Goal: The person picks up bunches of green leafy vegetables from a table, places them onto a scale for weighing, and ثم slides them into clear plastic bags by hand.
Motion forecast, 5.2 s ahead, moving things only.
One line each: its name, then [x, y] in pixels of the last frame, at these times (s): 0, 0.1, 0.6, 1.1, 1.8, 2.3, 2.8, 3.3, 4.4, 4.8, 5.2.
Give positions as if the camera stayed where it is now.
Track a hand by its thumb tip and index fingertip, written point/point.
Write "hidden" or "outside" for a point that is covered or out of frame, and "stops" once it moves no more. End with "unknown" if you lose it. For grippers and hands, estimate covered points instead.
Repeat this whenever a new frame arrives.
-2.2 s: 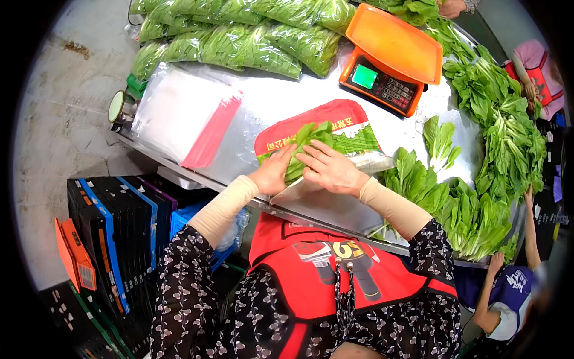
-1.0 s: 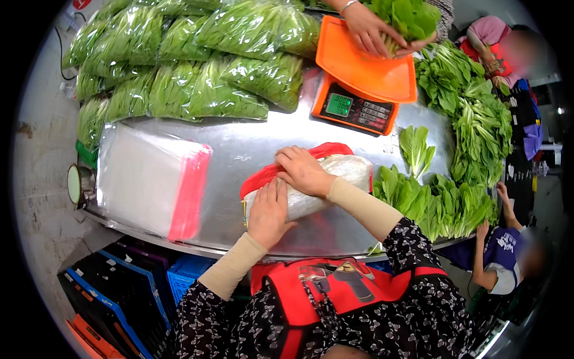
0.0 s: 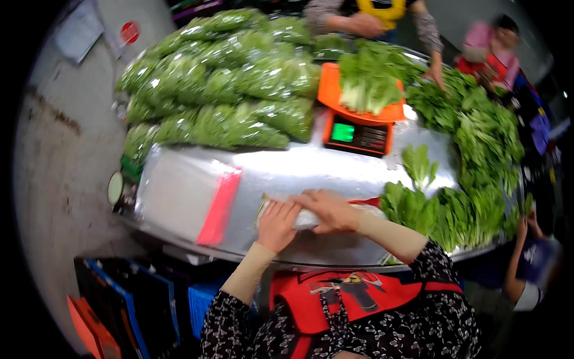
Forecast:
colorful printed woven sheet: [314, 214] [301, 201] [309, 202] [309, 202] [319, 207] [315, 215] [333, 223] [332, 224] [310, 189] [322, 181] [314, 198]
clear plastic bag: [187, 196] [187, 196] [187, 195] [188, 194] [190, 189] [248, 215] [249, 205] [268, 204] [307, 194] [297, 206] [307, 223]
left hand: [297, 222]/[298, 203] [289, 213]/[292, 198] [208, 212]/[200, 206] [211, 195]/[203, 192] [186, 178]/[184, 181] [283, 210]/[284, 203] [277, 218]/[278, 212] [303, 213]/[302, 209] [346, 266]/[344, 264] [273, 194]/[271, 199] [263, 201]/[263, 207]
right hand: [317, 229]/[296, 197] [315, 220]/[295, 186] [326, 225]/[307, 195] [323, 226]/[308, 197] [318, 222]/[304, 194] [323, 238]/[316, 199] [337, 240]/[329, 212] [325, 242]/[315, 213] [305, 191]/[314, 164] [321, 195]/[327, 161] [299, 238]/[305, 215]

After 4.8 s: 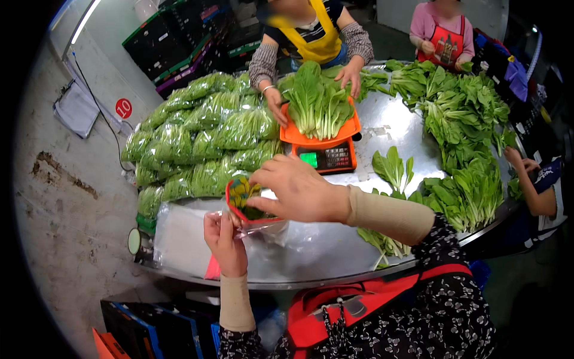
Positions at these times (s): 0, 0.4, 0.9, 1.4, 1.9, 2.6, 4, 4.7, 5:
colorful printed woven sheet: [251, 199] [258, 215] [203, 202] [334, 86] [296, 231] [305, 233] stops
bunch of leafy greens: hidden hidden hidden [270, 204] [193, 165] [295, 238] [296, 266] [301, 264] [303, 261]
clear plastic bag: [258, 226] [273, 240] [218, 245] [269, 199] [192, 163] [297, 249] [306, 284] [311, 282] [308, 276]
left hand: [230, 217]/[230, 221] [226, 224]/[227, 228] [185, 248]/[194, 235] [224, 171]/[224, 178] [152, 135]/[156, 146] [295, 292]/[274, 286] [291, 325]/[293, 324] [291, 323]/[294, 323] [286, 327]/[288, 327]
right hand: [253, 209]/[258, 185] [251, 246]/[262, 231] [228, 228]/[225, 217] [401, 86]/[392, 74] [312, 270]/[304, 270] [332, 268]/[335, 235] [357, 303]/[355, 298] [308, 340]/[309, 337] [403, 345]/[405, 341]

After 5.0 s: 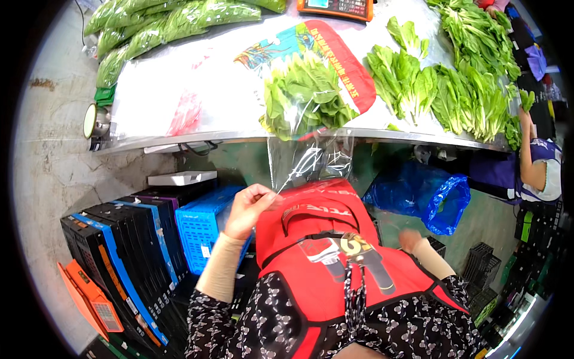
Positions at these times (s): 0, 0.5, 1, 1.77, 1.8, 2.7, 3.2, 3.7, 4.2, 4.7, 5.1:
bunch of leafy greens: [303, 97] [306, 94] [298, 86] [293, 108] [291, 108] [279, 99] [296, 102] [307, 102] [281, 38] [282, 60] [260, 65]
clear plastic bag: [307, 118] [312, 116] [293, 101] [293, 108] [291, 108] [277, 99] [296, 102] [307, 102] [281, 38] [282, 60] [260, 65]
left hand: [272, 193]/[274, 194] [272, 158]/[273, 150] [238, 129]/[241, 127] [258, 135]/[260, 141] [258, 135]/[259, 141] [245, 130]/[243, 130] [288, 105]/[267, 96] [281, 95]/[266, 104] [280, 66]/[287, 56] [243, 85]/[251, 87] [244, 91]/[250, 90]
right hand: [393, 243]/[394, 238] [364, 135]/[358, 130] [350, 115]/[353, 109] [345, 106]/[350, 93] [342, 104]/[349, 89] [285, 122]/[277, 100] [298, 103]/[297, 82] [314, 97]/[317, 82] [322, 19]/[306, 8] [308, 53]/[306, 47] [301, 50]/[296, 55]

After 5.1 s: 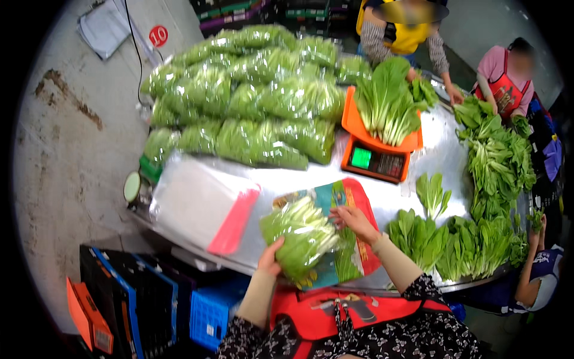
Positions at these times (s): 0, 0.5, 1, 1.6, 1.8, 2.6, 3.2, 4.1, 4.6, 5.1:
bunch of leafy greens: [300, 236] [264, 137] [239, 63] [239, 57] stops
clear plastic bag: [300, 236] [264, 137] [239, 63] [239, 57] stops
single green leaf with stalk: hidden hidden hidden hidden hidden [386, 100] [386, 71] [479, 322] hidden hidden
left hand: [282, 237]/[287, 232] [241, 147]/[252, 143] [219, 69]/[226, 71] [317, 206]/[321, 196] [320, 228]/[325, 216] [317, 228]/[323, 218] [316, 226]/[322, 216] [309, 220]/[316, 210] [315, 222]/[321, 212] [331, 158]/[331, 149]
right hand: [337, 211]/[332, 211] [337, 230]/[335, 218] [338, 237]/[335, 223] [335, 232]/[333, 218] [333, 230]/[332, 217] [371, 129]/[376, 129] [411, 113]/[407, 113] [452, 340]/[452, 337] [454, 257]/[453, 250] [418, 162]/[413, 159]

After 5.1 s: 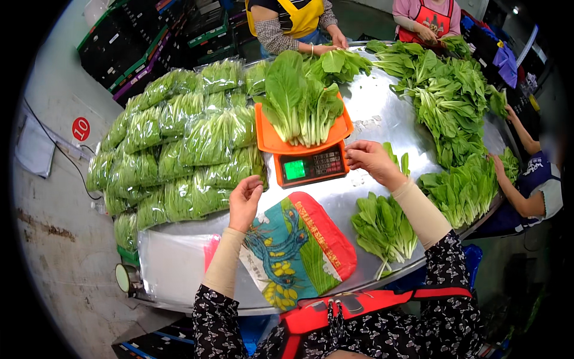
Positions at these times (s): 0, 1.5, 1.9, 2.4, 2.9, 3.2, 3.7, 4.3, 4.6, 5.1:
bunch of leafy greens: [300, 101] [282, 108] [286, 100] [264, 213] [285, 255] [290, 253] [291, 253] [289, 251] [291, 250] [294, 252]
left hand: [261, 188]/[258, 177] [279, 125]/[280, 120] [292, 132]/[289, 121] [265, 221]/[277, 214] [291, 273]/[294, 264] [286, 273]/[292, 265] [280, 273]/[289, 266] [282, 274]/[288, 266] stops
right hand: [350, 151]/[345, 149] [301, 139]/[299, 118] [297, 128]/[296, 112] [288, 228]/[280, 212] [310, 271]/[307, 238] [332, 260]/[338, 236] [313, 295]/[317, 291] [360, 308]/[361, 303] [312, 276]/[317, 266] [326, 268]/[321, 264]

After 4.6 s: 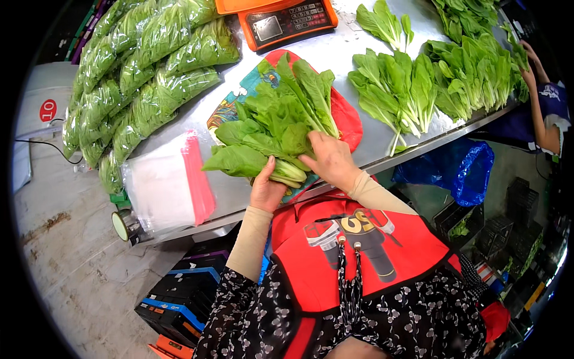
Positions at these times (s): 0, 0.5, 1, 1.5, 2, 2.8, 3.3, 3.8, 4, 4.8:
bunch of leafy greens: [276, 124] [281, 126] [277, 124] [281, 123] [273, 130] [267, 135] [256, 136] [240, 150] [238, 145] [256, 147]
left hand: [272, 158]/[279, 147] [274, 159]/[278, 149] [293, 159]/[285, 149] [297, 148]/[283, 143] [294, 147]/[283, 141] [301, 157]/[291, 143] [289, 152]/[277, 144] [250, 177]/[258, 159] [251, 178]/[259, 155] [281, 160]/[271, 152]
right hand: [308, 155]/[313, 141] [324, 142]/[317, 139] [305, 145]/[306, 136] [312, 151]/[304, 139] [315, 133]/[310, 107] [306, 157]/[298, 128] [305, 164]/[290, 143] [314, 151]/[312, 149] [301, 164]/[301, 159] [306, 156]/[305, 152]

